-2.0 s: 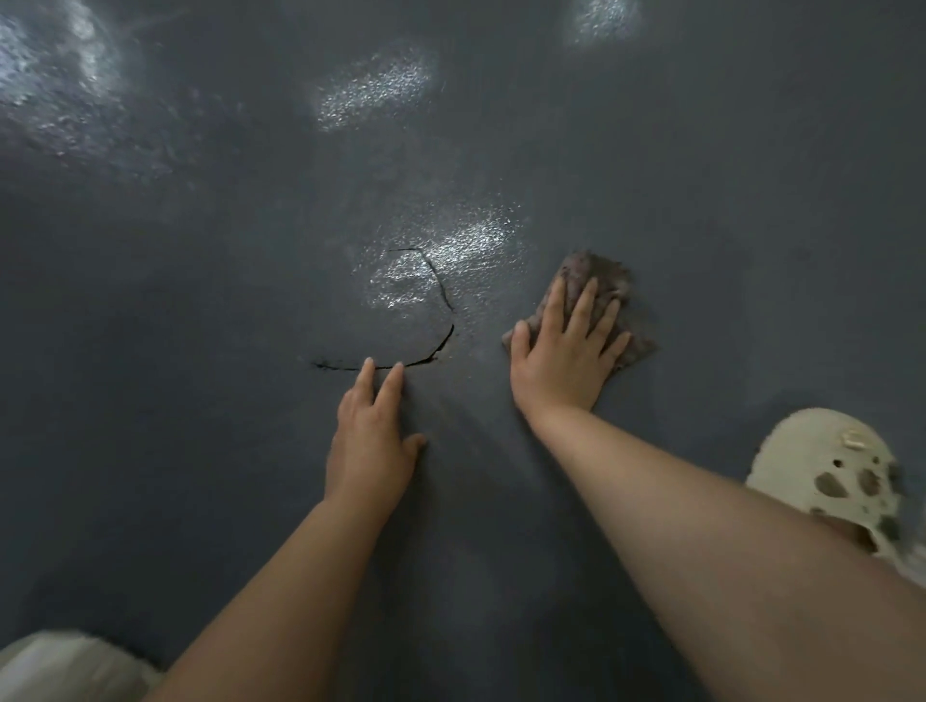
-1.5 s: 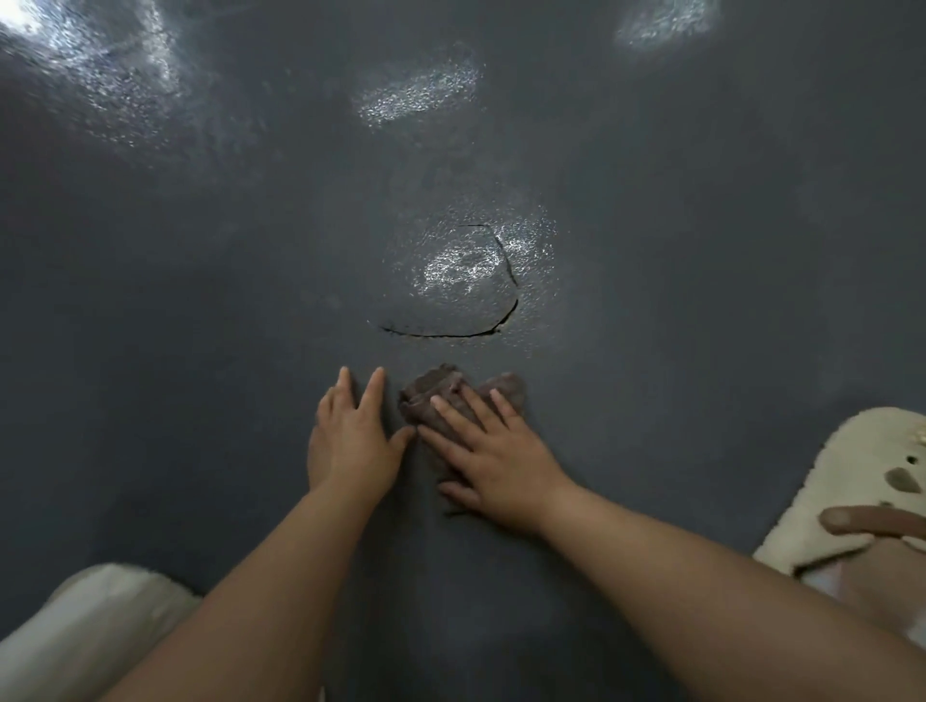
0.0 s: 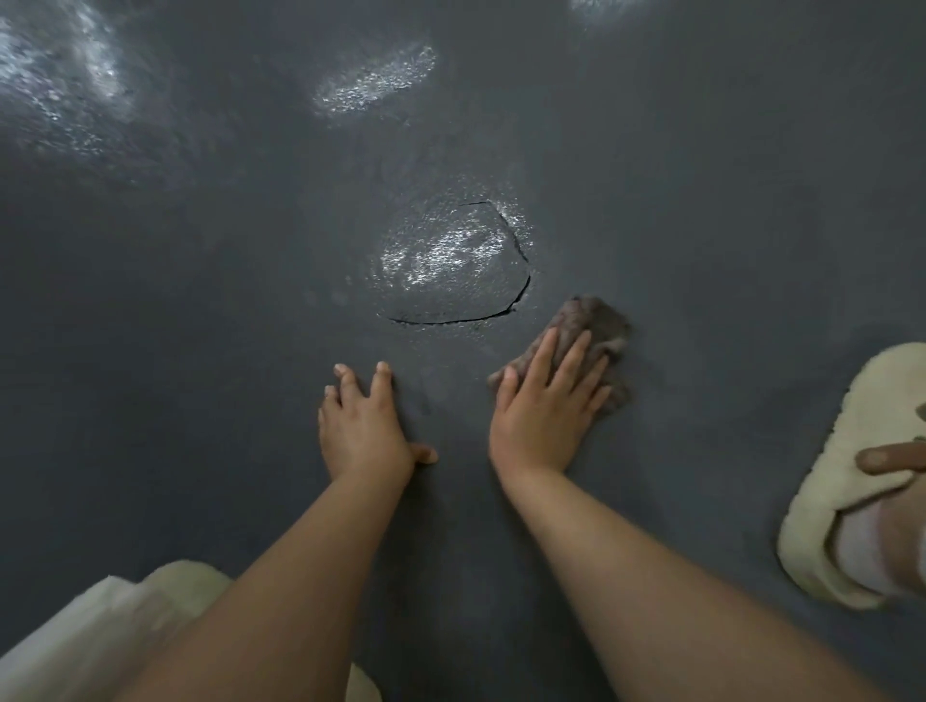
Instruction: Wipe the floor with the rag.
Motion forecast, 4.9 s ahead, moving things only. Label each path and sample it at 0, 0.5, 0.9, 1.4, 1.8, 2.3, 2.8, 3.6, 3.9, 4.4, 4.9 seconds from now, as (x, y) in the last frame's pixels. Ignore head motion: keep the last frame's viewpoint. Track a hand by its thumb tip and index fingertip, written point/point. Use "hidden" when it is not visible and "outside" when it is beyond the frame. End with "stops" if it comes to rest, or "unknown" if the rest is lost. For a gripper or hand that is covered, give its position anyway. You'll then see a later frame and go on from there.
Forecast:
brown rag: (576, 347) (398, 412) (401, 258) (325, 312) (326, 367) (282, 258) (215, 455) (303, 295) (207, 453) (204, 236) (84, 244)
left hand: (434, 446)/(377, 355) (296, 461)/(279, 376) (315, 480)/(264, 389) (312, 477)/(266, 387) (306, 462)/(257, 390) (214, 380)/(175, 349) (129, 486)/(101, 455) (178, 457)/(145, 427) (123, 457)/(100, 419) (168, 448)/(78, 393) (161, 448)/(51, 401)
right hand: (507, 372)/(540, 350) (382, 485)/(389, 436) (362, 292)/(369, 231) (294, 371)/(290, 316) (307, 431)/(317, 389) (255, 303)/(240, 249) (214, 534)/(198, 508) (267, 344)/(271, 291) (213, 528)/(217, 500) (176, 282)/(166, 235) (84, 279)/(56, 245)

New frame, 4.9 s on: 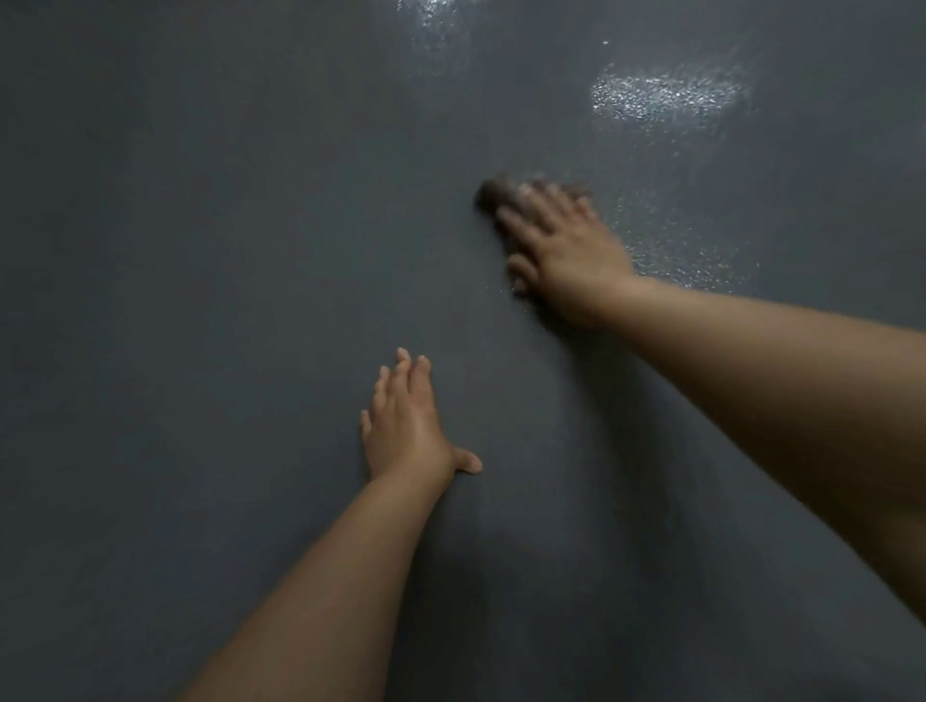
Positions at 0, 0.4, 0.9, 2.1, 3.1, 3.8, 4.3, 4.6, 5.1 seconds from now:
brown rag: (530, 217) (439, 223) (693, 252) (440, 480) (407, 321) (421, 458) (216, 587) (393, 536) (360, 612)
left hand: (481, 457)/(413, 346) (481, 458)/(414, 347) (480, 457)/(415, 346) (421, 446)/(399, 402) (444, 332)/(432, 282) (465, 490)/(443, 424) (260, 576)/(207, 570) (450, 550)/(416, 495) (424, 609)/(376, 572)
right hand: (510, 252)/(501, 202) (416, 263)/(398, 229) (640, 266)/(663, 220) (456, 437)/(464, 410) (550, 362)/(560, 340) (484, 470)/(497, 409) (466, 496)/(477, 429) (470, 510)/(477, 441) (478, 523)/(476, 458)

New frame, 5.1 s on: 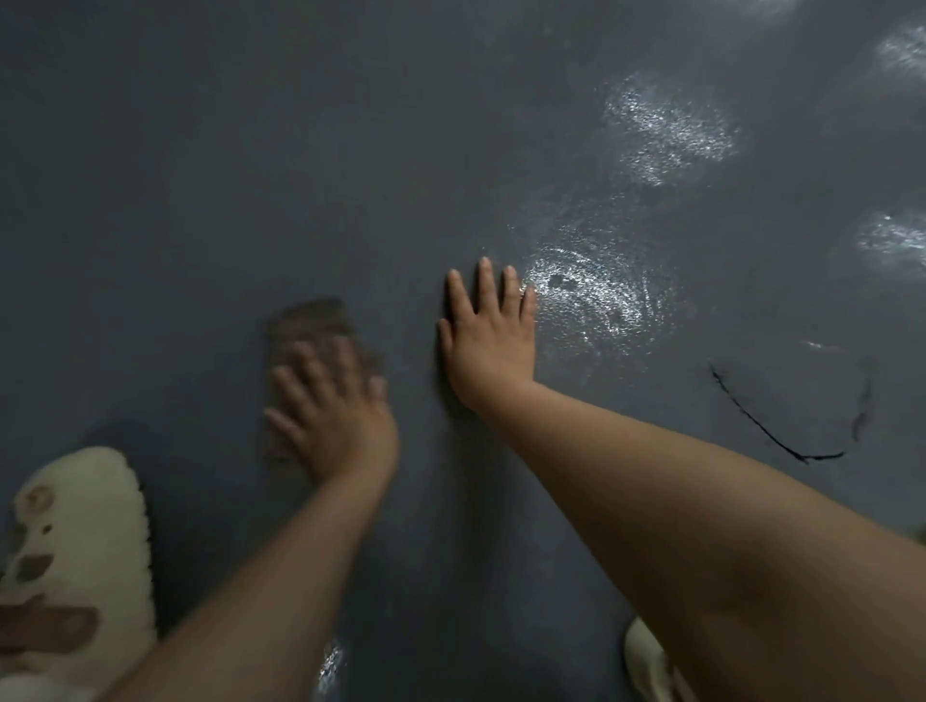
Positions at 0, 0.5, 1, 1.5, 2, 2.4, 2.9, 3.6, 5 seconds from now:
brown rag: (314, 365) (298, 292) (226, 406) (282, 301) (523, 419) (432, 271) (608, 342) (598, 311) (748, 371)
left hand: (372, 379)/(336, 340) (335, 303)/(299, 256) (293, 396)/(230, 389) (324, 323)/(280, 273) (543, 489)/(545, 442) (474, 286)/(444, 240) (630, 392)/(649, 335) (514, 382)/(510, 285) (517, 419)/(520, 344)
right hand: (442, 314)/(455, 264) (411, 325)/(420, 275) (392, 332)/(407, 279) (514, 320)/(518, 297) (623, 397)/(641, 356) (627, 404)/(636, 370) (663, 423)/(653, 391) (529, 328)/(576, 272) (686, 371)/(724, 334)

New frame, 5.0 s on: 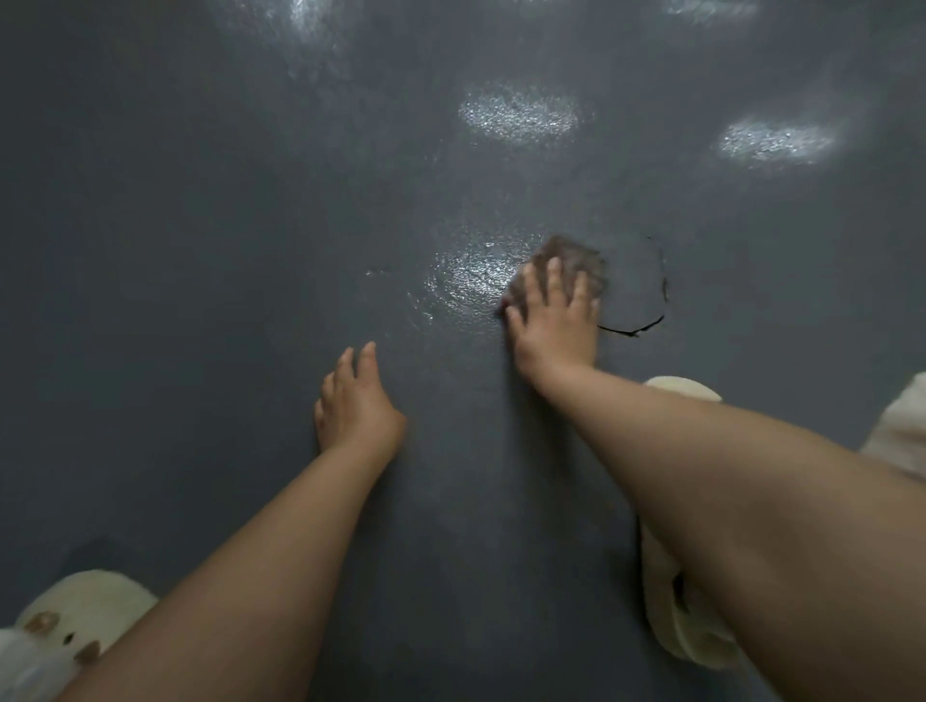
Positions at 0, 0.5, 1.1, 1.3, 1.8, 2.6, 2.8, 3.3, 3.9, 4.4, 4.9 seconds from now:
brown rag: (558, 281) (447, 388) (724, 328) (698, 354) (610, 393) (676, 460) (644, 481) (806, 508) (867, 418) (893, 563) outside
left hand: (378, 402)/(358, 337) (449, 420)/(431, 354) (556, 487)/(560, 402) (554, 493)/(538, 403) (552, 487)/(536, 401) (564, 513)/(537, 405) (565, 514)/(535, 403) (562, 513)/(535, 401) (566, 515)/(538, 403) (657, 562)/(665, 459) outside
right hand: (511, 302)/(531, 260) (441, 450)/(423, 395) (683, 342)/(713, 305) (642, 375)/(673, 336) (572, 437)/(573, 378) (631, 500)/(636, 463) (631, 542)/(617, 496) (743, 527)/(758, 504) (814, 428)/(845, 389) (831, 573)/(873, 534) outside/(920, 652)

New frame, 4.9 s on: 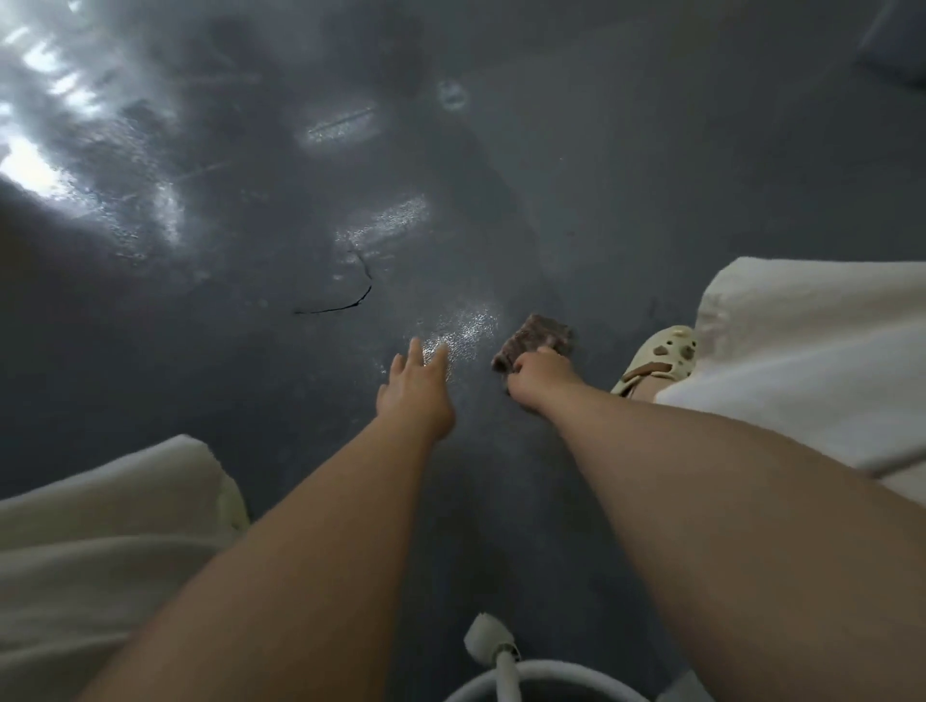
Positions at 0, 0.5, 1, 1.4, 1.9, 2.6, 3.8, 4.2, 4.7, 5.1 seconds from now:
brown rag: (532, 346) (523, 358) (532, 348) (536, 341) (560, 314) (659, 344) (559, 258) (640, 327) (627, 424) (492, 426)
left hand: (439, 408)/(441, 335) (460, 411)/(448, 333) (508, 398)/(505, 342) (510, 378)/(497, 335) (526, 405)/(504, 336) (531, 397)/(506, 337) (524, 364)/(508, 310) (530, 425)/(516, 365) (501, 484)/(485, 417) (449, 509)/(419, 436)
right hand: (511, 372)/(516, 368) (519, 384)/(528, 372) (546, 356)/(560, 332) (511, 343)/(538, 316) (544, 295)/(561, 269) (624, 340)/(675, 336) (537, 266)/(549, 243) (613, 334)/(639, 316) (581, 431)/(617, 417) (477, 456)/(481, 411)

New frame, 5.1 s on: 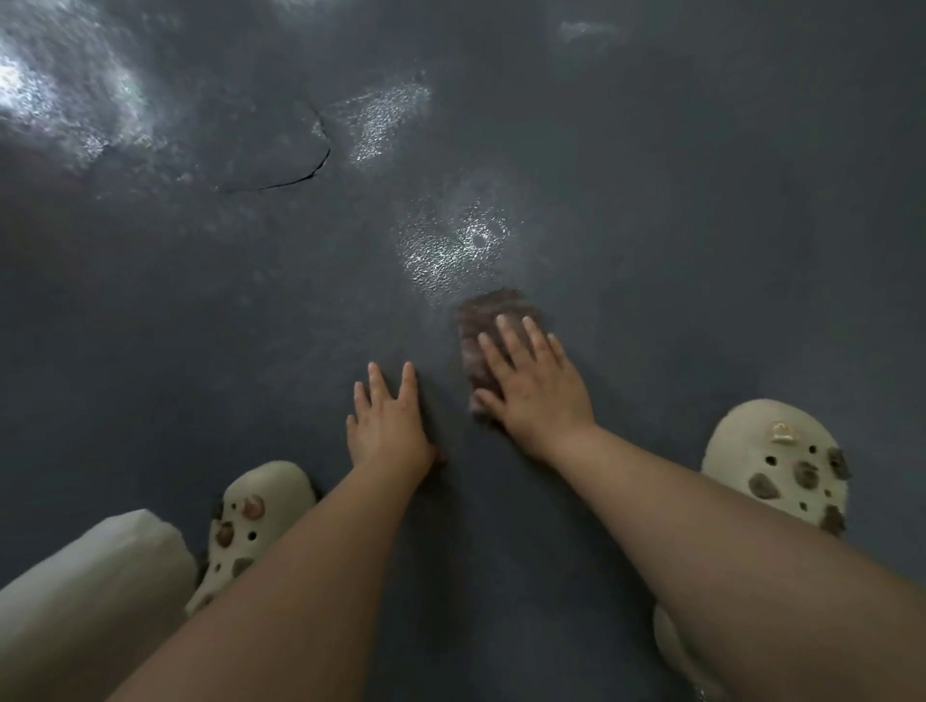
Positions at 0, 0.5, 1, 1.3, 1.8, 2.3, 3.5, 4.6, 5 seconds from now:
brown rag: (499, 340) (577, 243) (444, 201) (365, 288) (413, 295) (236, 369) (202, 396) (248, 297) (267, 174)
left hand: (443, 448)/(402, 355) (412, 416)/(381, 352) (346, 389)/(279, 322) (346, 390)/(280, 321) (301, 435)/(260, 352) (215, 440)/(183, 382) (152, 477)/(129, 394) (195, 367)/(136, 302) (199, 367)/(145, 302)
right hand: (478, 381)/(484, 321) (533, 259)/(570, 218) (402, 229)/(415, 184) (345, 348)/(337, 299) (389, 326)/(402, 280) (224, 427)/(218, 381) (207, 432)/(225, 379) (221, 343)/(236, 326) (238, 186)/(244, 152)

